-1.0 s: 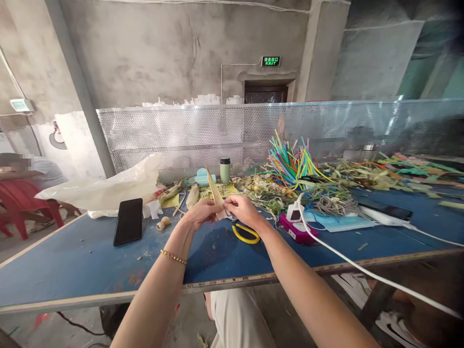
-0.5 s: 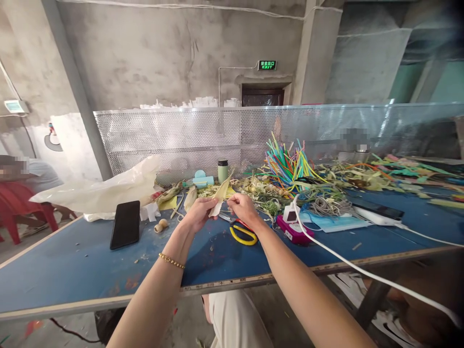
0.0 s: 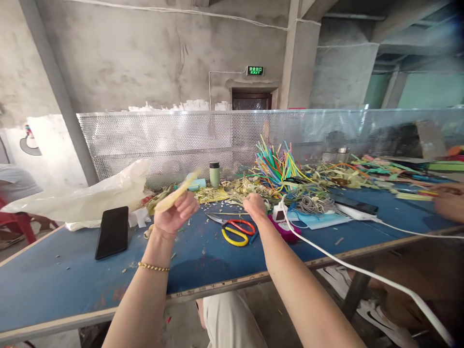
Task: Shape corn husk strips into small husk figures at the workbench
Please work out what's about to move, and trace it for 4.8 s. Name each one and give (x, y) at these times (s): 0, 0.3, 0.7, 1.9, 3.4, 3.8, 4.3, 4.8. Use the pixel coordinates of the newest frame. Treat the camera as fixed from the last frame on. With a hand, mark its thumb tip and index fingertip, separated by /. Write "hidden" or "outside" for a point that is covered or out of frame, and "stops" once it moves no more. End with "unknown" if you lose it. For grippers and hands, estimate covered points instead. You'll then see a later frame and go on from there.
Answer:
wide pale corn husk: (174, 195) (188, 184) (203, 202) (209, 191) (203, 194) (204, 193) (209, 192) (210, 192)
thin corn husk strip: hidden (233, 188) (226, 201) hidden hidden hidden hidden hidden
left hand: (184, 195)/(175, 207) (191, 193)/(189, 199) (209, 202)/(204, 208) (211, 209)/(208, 214) (212, 213)/(207, 215) (212, 213)/(207, 214) (212, 205)/(205, 213) (214, 207)/(207, 212)
right hand: (246, 204)/(243, 204) (235, 203)/(235, 205) (233, 202)/(232, 207) (216, 212)/(215, 215) (214, 213)/(214, 215) (214, 212)/(217, 216) (213, 210)/(217, 216) (211, 211)/(209, 213)

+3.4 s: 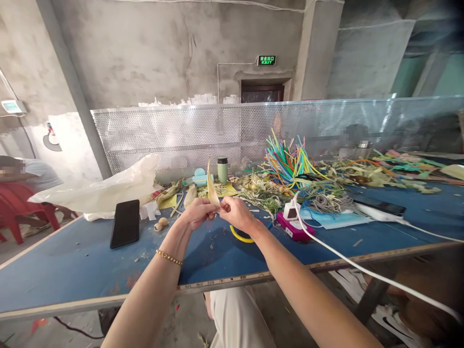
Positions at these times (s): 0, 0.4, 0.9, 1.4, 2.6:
wide pale corn husk: (212, 189) (213, 189) (218, 188) (219, 188) (182, 195)
left hand: (221, 209)/(216, 211) (220, 209)/(215, 210) (221, 201)/(214, 208) (222, 203)/(216, 208) (189, 182)/(182, 197)
right hand: (222, 209)/(222, 211) (223, 208)/(226, 212) (222, 206)/(226, 212) (220, 207)/(218, 209) (244, 201)/(242, 205)

